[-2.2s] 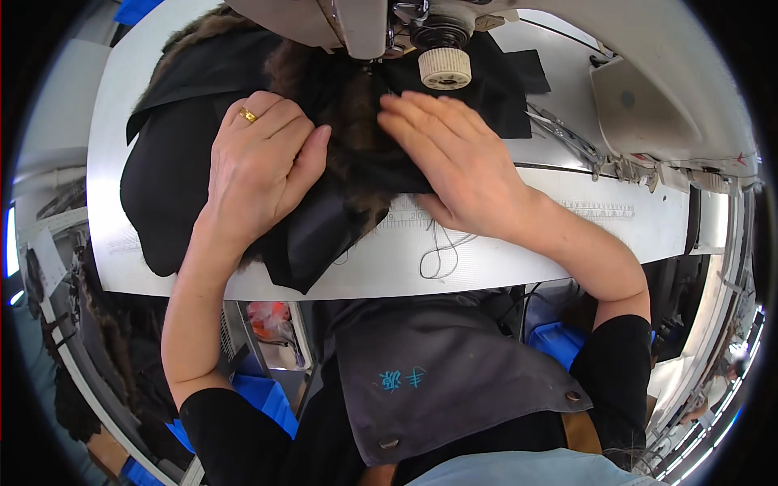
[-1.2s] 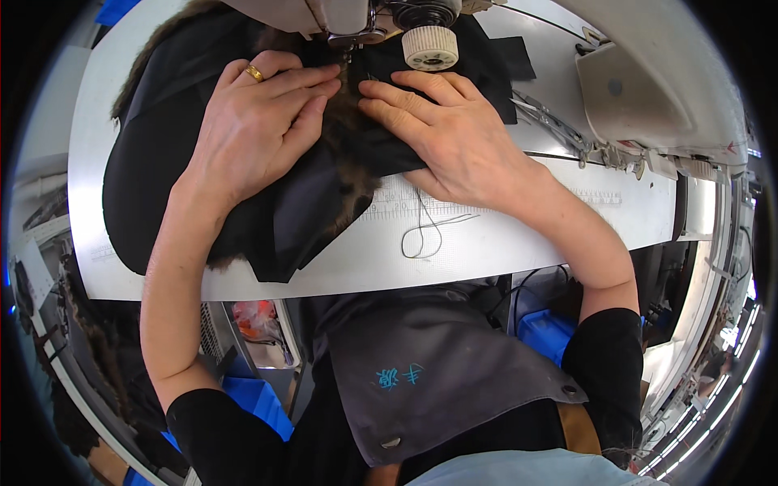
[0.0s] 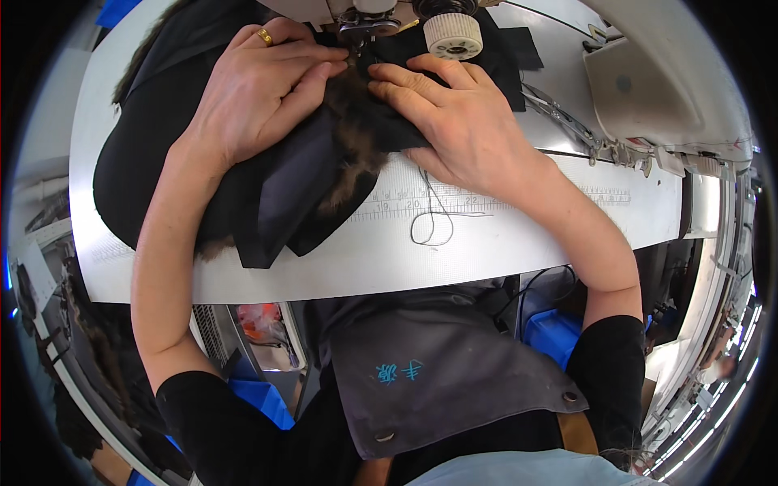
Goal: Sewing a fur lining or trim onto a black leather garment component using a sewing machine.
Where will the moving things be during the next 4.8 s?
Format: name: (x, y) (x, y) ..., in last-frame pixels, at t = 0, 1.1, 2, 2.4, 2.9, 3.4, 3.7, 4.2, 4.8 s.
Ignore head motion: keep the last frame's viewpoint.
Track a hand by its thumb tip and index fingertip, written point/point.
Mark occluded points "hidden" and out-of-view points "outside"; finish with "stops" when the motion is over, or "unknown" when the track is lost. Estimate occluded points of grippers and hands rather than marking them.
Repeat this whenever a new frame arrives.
black fur-lined trapper hat: (289, 115) (292, 113) (288, 114) (288, 104) (280, 91) (283, 93) (281, 95) (270, 103) (278, 106)
left hand: (322, 72)/(328, 63) (336, 94)/(343, 77) (330, 94)/(334, 82) (325, 81)/(333, 74) (320, 67)/(324, 64) (308, 188)/(348, 105) (278, 142)/(359, 69) (294, 142)/(353, 53) (263, 99)/(273, 44)
right hand: (408, 142)/(385, 90) (391, 150)/(360, 113) (419, 128)/(391, 87) (419, 121)/(392, 78) (411, 112)/(387, 72) (414, 125)/(386, 102) (415, 121)/(400, 107) (432, 65)/(395, 39) (442, 45)/(425, 32)

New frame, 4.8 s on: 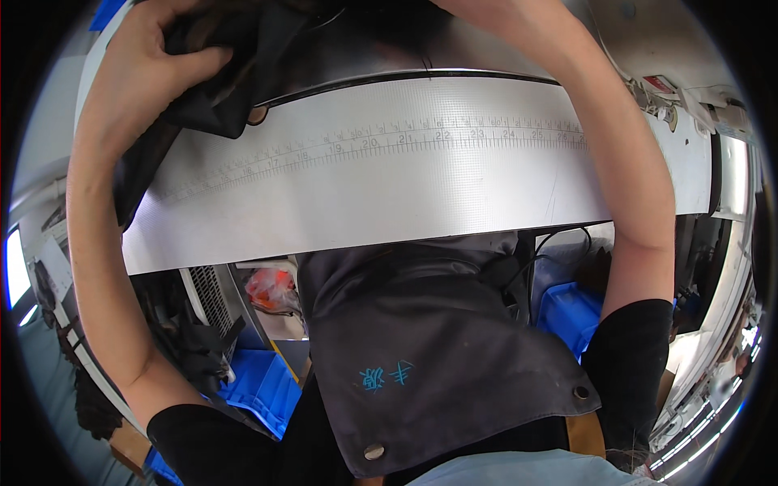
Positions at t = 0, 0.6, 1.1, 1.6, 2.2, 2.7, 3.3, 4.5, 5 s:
black fur-lined trapper hat: (219, 67) (234, 57) (228, 60) (225, 61) (221, 52) (220, 54) (198, 76) (195, 52) (212, 57)
left hand: (211, 64)/(222, 13) (250, 100)/(299, 37) (245, 91)/(285, 29) (256, 75)/(286, 30) (255, 60)/(286, 17) (264, 59)/(291, 25) (216, 110)/(204, 45) (267, 97)/(271, 45) (252, 84)/(262, 62)
right hand: outside (389, 49)/(342, 28) (387, 49)/(343, 29) (392, 47)/(351, 30) (388, 31)/(351, 15) (384, 41)/(339, 22) (389, 96)/(342, 66) (381, 52)/(354, 39) (381, 60)/(358, 46)

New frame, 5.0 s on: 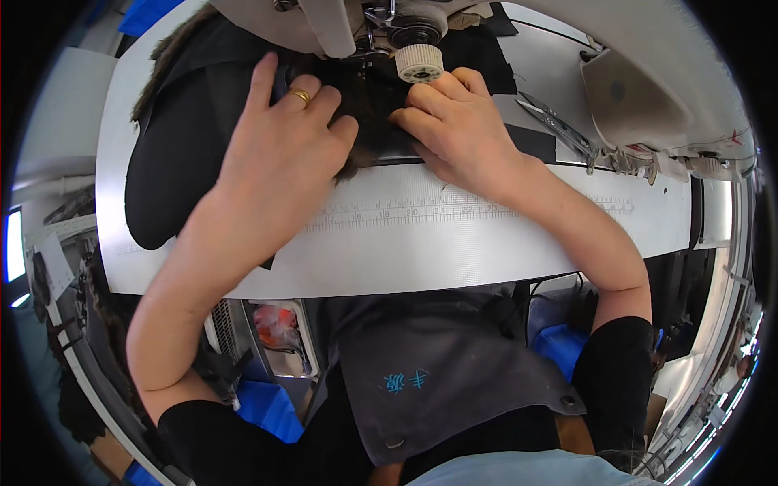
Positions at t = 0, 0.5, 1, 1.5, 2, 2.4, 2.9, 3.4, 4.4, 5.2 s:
black fur-lined trapper hat: (280, 107) (288, 115) (280, 115) (283, 114) (282, 108) (278, 110) (270, 105) (265, 101) (223, 104) (218, 91)
left hand: (316, 143)/(327, 124) (323, 159)/(334, 136) (308, 159)/(362, 88) (316, 156)/(349, 95) (306, 149)/(353, 92) (301, 150)/(351, 92) (302, 133)/(348, 85) (306, 125)/(341, 81) (301, 123)/(339, 84) (280, 131)/(323, 103)
right hand: (421, 135)/(405, 122) (401, 161)/(395, 111) (372, 177)/(372, 118) (401, 150)/(380, 100) (406, 144)/(386, 103) (402, 144)/(382, 102) (400, 137)/(385, 98) (402, 127)/(388, 90) (401, 118)/(385, 91) (386, 120)/(370, 103)

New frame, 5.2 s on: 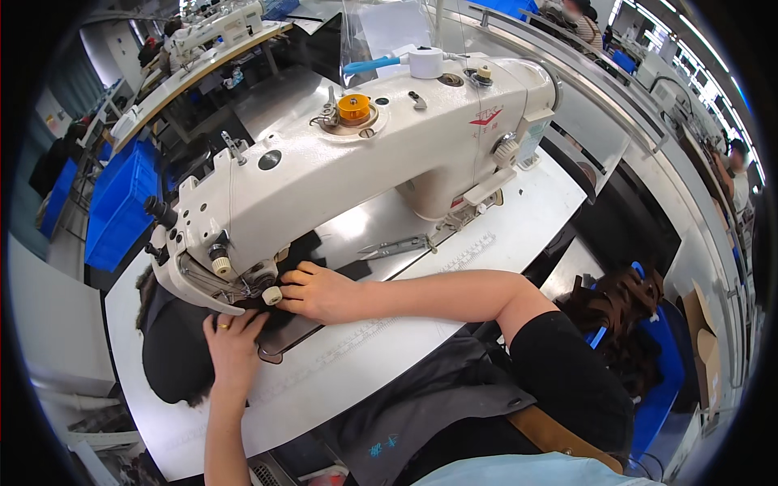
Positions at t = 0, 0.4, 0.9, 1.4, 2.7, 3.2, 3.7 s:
black fur-lined trapper hat: (201, 326) (197, 316) (203, 313) (199, 304) (223, 437) (253, 406) hidden
left hand: (247, 339)/(261, 313) (255, 329)/(259, 302) (249, 295)/(256, 277) (251, 285)/(256, 270) outside (188, 418)/(179, 404) unknown
right hand: (300, 307)/(286, 301) (305, 288)/(285, 284) (301, 267)/(295, 261) (300, 264)/(303, 246) (224, 358)/(202, 360) (275, 362)/(242, 344) (264, 345)/(243, 320)

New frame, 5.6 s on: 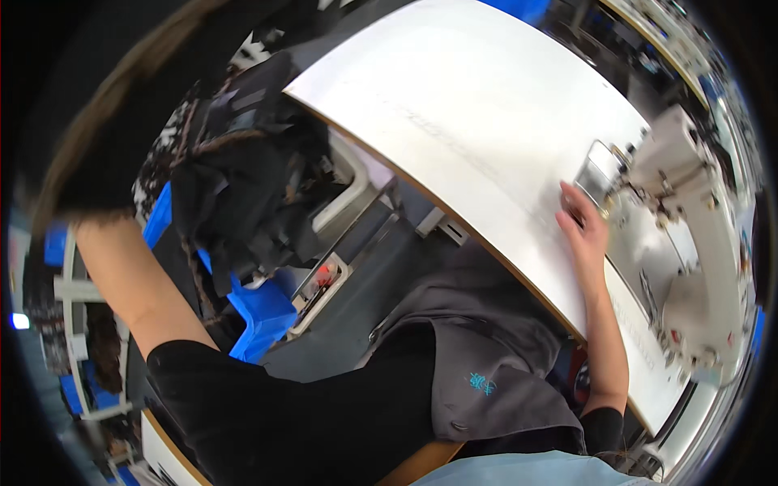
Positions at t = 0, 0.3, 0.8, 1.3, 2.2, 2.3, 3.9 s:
black fur-lined trapper hat: (128, 103) (494, 159) (489, 161) (490, 162) (473, 180) (481, 182) (504, 50)
left hand: (80, 79)/(113, 55) (384, 46)/(414, 49) (494, 289)/(540, 244) (405, 157)/(396, 106) (552, 210)/(567, 185) (574, 209)/(585, 197) unknown
right hand: (560, 213)/(566, 186) (570, 219)/(573, 200) (561, 241)/(562, 226) (575, 213)/(568, 189) (530, 169)/(513, 156) (531, 170)/(515, 157) (568, 132)/(573, 127)

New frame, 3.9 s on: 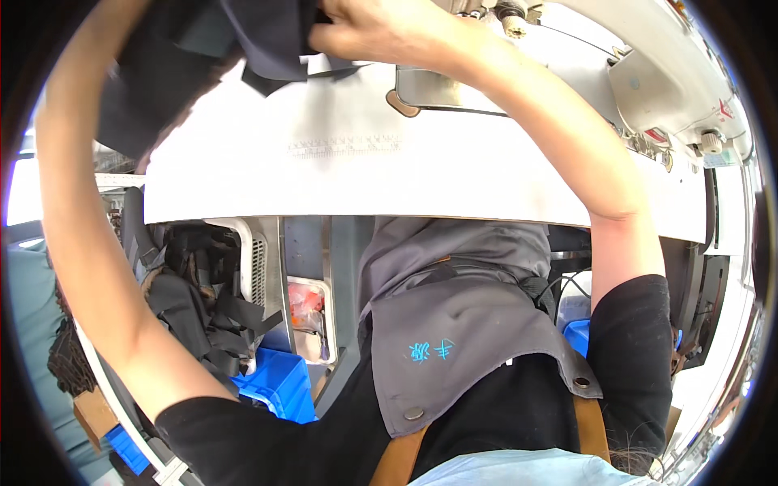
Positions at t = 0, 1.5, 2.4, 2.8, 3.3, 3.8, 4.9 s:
black fur-lined trapper hat: (201, 49) (344, 88) (329, 69) (267, 73) (326, 70) (318, 70) (347, 70)
right hand: (317, 43)/(318, 32) (405, 162)/(375, 128) (393, 123)/(388, 112) (330, 115)/(318, 103) (452, 93)/(440, 83) (467, 76)/(452, 64) (527, 81)/(517, 68)

